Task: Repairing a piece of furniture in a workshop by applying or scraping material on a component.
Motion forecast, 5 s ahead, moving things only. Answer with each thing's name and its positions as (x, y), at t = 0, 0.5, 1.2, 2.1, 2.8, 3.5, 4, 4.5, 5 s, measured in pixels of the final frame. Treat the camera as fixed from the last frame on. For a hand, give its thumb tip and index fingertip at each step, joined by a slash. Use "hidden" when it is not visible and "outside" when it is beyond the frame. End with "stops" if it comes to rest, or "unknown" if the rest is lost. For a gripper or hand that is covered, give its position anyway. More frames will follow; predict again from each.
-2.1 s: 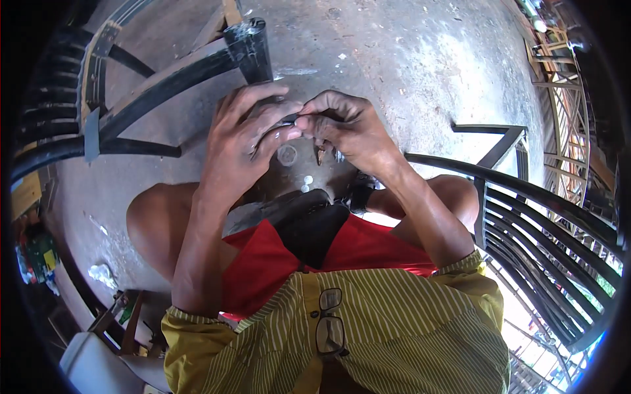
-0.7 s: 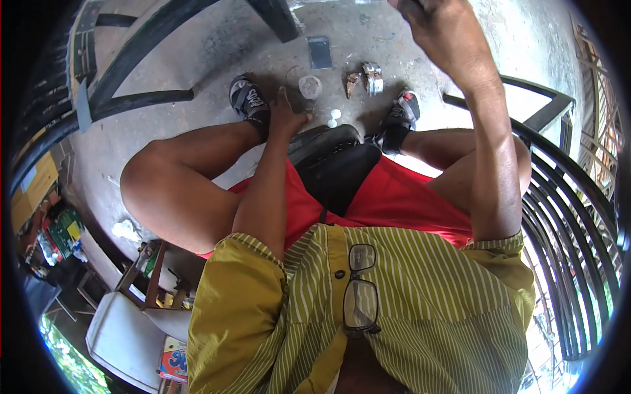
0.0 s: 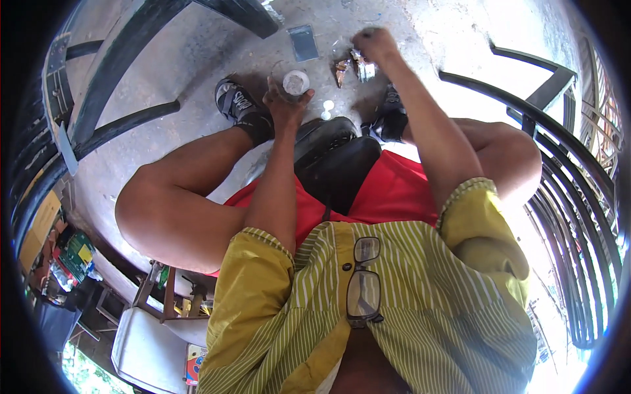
white glue bottle: (295, 83) (295, 83) (319, 65) (222, 129) (98, 359) (342, 360) hidden (74, 68) (27, 183)
brown and black wood fragment: (341, 71) (341, 71) (346, 59) outside (552, 157) hidden (528, 107) (310, 347) (287, 307)
small dark scraper blade: (367, 33) (331, 50) (331, 50) (331, 50) (331, 50) (331, 50) (331, 50) hidden hidden
left hand: (316, 95)/(268, 79) (319, 128)/(287, 114) (340, 76)/(306, 49) (252, 112)/(168, 74) (369, 288)/outside (403, 181)/(528, 210) unknown
right hand: (352, 39)/(355, 40) (358, 73)/(377, 70) (345, 73)/(353, 56) (491, 247)/(394, 125) (516, 86)/(456, 42) unknown

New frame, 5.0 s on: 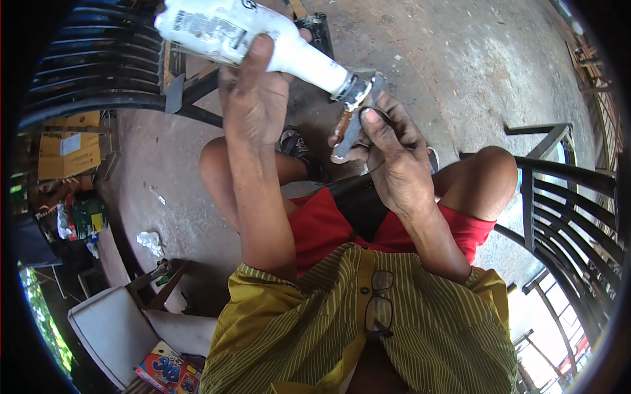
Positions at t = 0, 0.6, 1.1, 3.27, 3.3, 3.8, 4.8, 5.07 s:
white glue bottle: (256, 39) (251, 25) (237, 37) (233, 50) (234, 48) (221, 38) (202, 45) (211, 44)
brown and black wood fragment: (355, 118) (319, 118) (314, 109) (324, 103) (325, 103) (317, 100) (324, 121) (319, 126)
left hand: (263, 44)/(256, 14) outside outside outside outside outside (176, 95)/outside (214, 65)/outside
right hand: (376, 110)/(358, 98) (350, 98)/(331, 92) (339, 98)/(319, 97) (344, 99)/(335, 72) (344, 99)/(335, 72) (337, 97)/(336, 64) (341, 109)/(333, 85) (335, 112)/(327, 88)

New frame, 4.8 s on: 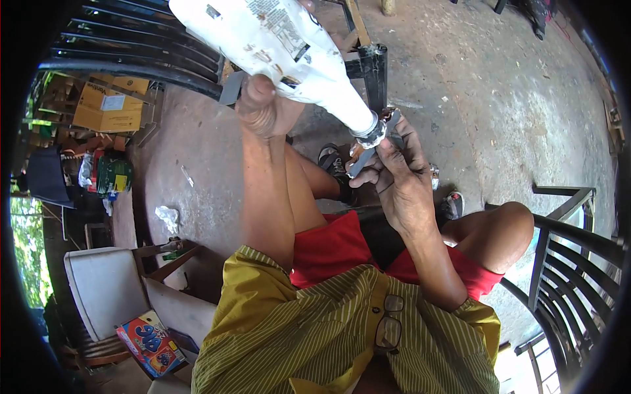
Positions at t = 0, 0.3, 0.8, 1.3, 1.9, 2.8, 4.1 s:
white glue bottle: (284, 51) (291, 52) (305, 60) (255, 51) (246, 53) (267, 75) (359, 162)
brown and black wood fragment: (371, 146) (365, 150) (364, 152) (341, 135) (341, 131) (340, 131) (416, 188)
left hand: (255, 89)/(295, 5) (294, 74)/(317, 14) (292, 57)/(288, 26) (198, 28)/outside (193, 31)/(220, 13) (250, 66)/(269, 53) (340, 145)/(354, 142)
right hand: (389, 139)/(385, 115) (383, 140)/(379, 117) (379, 144)/(376, 120) (359, 130)/(356, 103) (360, 131)/(355, 100) (353, 133)/(362, 99) (406, 191)/(419, 187)

